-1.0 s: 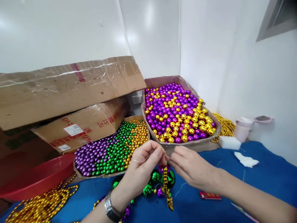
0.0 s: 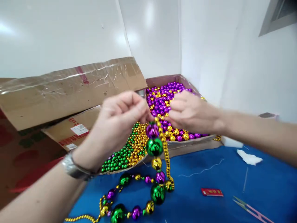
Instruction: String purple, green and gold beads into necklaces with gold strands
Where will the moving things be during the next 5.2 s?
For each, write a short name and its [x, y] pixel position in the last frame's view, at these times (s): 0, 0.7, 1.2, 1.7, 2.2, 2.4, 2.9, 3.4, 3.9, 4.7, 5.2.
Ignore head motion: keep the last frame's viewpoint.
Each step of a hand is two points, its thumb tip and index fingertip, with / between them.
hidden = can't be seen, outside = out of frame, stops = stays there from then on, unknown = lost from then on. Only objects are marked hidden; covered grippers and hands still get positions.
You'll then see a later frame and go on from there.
purple, green and gold bead necklace: [157, 177] [175, 180] [173, 172] [164, 175] [153, 174] [146, 177] [139, 176] [139, 174] [139, 175] [147, 176] [149, 181]
left hand: [142, 100]/[148, 109] [171, 158]/[180, 165] [170, 145]/[171, 154] [164, 154]/[161, 163] [169, 184]/[171, 188] [162, 189]/[164, 195] [149, 180]/[149, 180] [146, 183]/[145, 188] [148, 185]/[154, 186] [138, 177]/[138, 184] [141, 176]/[149, 178]
right hand: [164, 113]/[183, 118] [185, 152]/[193, 165] [179, 156]/[179, 163] [172, 165]/[169, 166] [168, 176]/[164, 177] [164, 179]/[162, 182] [154, 173]/[152, 177] [150, 175]/[149, 179] [154, 177]/[157, 185] [168, 167]/[169, 176] [165, 177]/[166, 182]

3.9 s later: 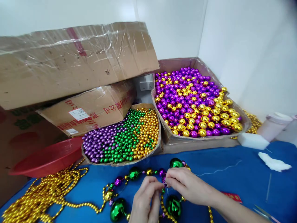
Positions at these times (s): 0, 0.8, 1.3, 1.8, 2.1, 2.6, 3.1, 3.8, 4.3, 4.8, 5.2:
purple, green and gold bead necklace: [148, 175] [158, 177] [160, 183] [163, 183] [158, 176] [158, 174] [157, 174] [163, 180] [165, 182] [157, 177] [186, 181]
left hand: [161, 190]/[168, 192] [148, 178]/[149, 188] [151, 175]/[159, 177] [155, 178]/[160, 185] [155, 179]/[159, 186] [155, 180]/[159, 188] [159, 184]/[163, 195] [150, 180]/[149, 191] [156, 185]/[157, 198] unknown
right hand: [167, 179]/[169, 188] [185, 169]/[185, 179] [182, 180]/[182, 186] [167, 159]/[161, 155] [164, 187]/[160, 189] [163, 183]/[161, 190] [161, 194]/[156, 191] [191, 167]/[190, 175] [182, 180]/[184, 185] [173, 168]/[173, 178] [174, 131]/[172, 140]

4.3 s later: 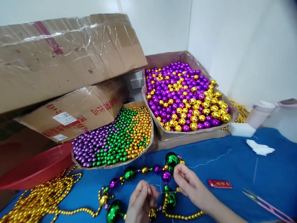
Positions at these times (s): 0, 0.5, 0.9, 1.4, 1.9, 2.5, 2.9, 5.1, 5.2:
purple, green and gold bead necklace: [158, 180] [146, 176] [171, 177] [171, 180] [174, 181] [163, 181] [161, 182] [163, 183] [166, 184]
pink thread snips: [267, 206] [267, 206] [262, 202] [258, 198] [254, 196] [184, 174] [177, 171] [221, 164] [221, 164]
red lighter: [220, 184] [220, 184] [220, 184] [220, 184] [220, 184] [220, 184] [220, 184] [211, 178] [208, 178]
white thread: [210, 161] [210, 161] [210, 161] [188, 150] [185, 158] stops
right hand: [174, 175]/[176, 180] [162, 166]/[163, 175] [160, 129]/[159, 138] [199, 136]/[195, 144] [261, 202]/[251, 194] [181, 177]/[178, 178] [176, 172]/[174, 176] [215, 183]/[210, 177] [208, 180]/[204, 178]

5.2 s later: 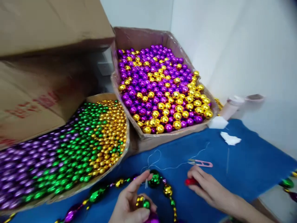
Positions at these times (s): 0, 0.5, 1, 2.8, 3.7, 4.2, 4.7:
purple, green and gold bead necklace: [146, 201] [146, 209] [145, 208] hidden hidden hidden hidden
red lighter: [191, 182] [156, 192] [154, 196] hidden [192, 181] stops
left hand: [150, 209]/[147, 173] outside/[150, 177] outside/[149, 179] unknown
right hand: [191, 186]/[187, 183] [152, 196]/[157, 192] [153, 198]/[157, 192] unknown

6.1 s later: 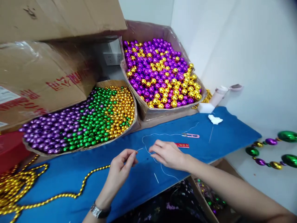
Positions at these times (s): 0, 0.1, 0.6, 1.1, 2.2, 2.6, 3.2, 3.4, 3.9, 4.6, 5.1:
long gold bead strand: [21, 186] [23, 186] [36, 182] [21, 188] outside outside outside outside outside outside outside
white thread: [151, 152] [157, 155] [156, 154] [156, 154] [150, 150] [146, 147] [142, 149] stops
left hand: [136, 153]/[138, 155] [133, 155]/[134, 157] [142, 161]/[143, 162] [141, 163]/[143, 164] [143, 163]/[146, 165] [146, 166]/[148, 172] [134, 165]/[134, 170] [136, 166]/[138, 169] [136, 165]/[137, 173] [136, 166]/[138, 172] [136, 167]/[142, 166]
right hand: [153, 156]/[152, 153] [166, 167]/[166, 166] [187, 199]/[178, 196] [183, 191]/[180, 192] [144, 169]/[145, 177] [150, 167]/[142, 160] [148, 169]/[143, 171] [143, 167]/[136, 162] [145, 167]/[139, 163] [141, 168]/[135, 167] [142, 167]/[135, 166]

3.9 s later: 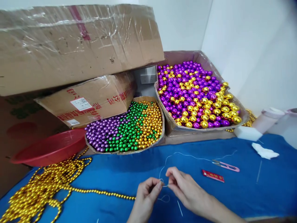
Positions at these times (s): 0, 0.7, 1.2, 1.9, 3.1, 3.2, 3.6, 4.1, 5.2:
long gold bead strand: [46, 186] [45, 186] [48, 185] [44, 188] [16, 210] [34, 206] [53, 192] [50, 193] [47, 200]
white thread: [164, 166] [163, 167] [164, 166] [166, 164] [181, 163] [183, 163] [199, 172] [197, 173] [196, 170]
left hand: [164, 182]/[163, 190] [164, 183]/[165, 190] [164, 183]/[169, 184] [163, 180]/[163, 188] [113, 182]/[120, 177] [104, 195]/[109, 198] outside unknown
right hand: [171, 186]/[166, 180] [168, 186]/[162, 183] [169, 185]/[162, 182] [170, 166]/[168, 170] unknown

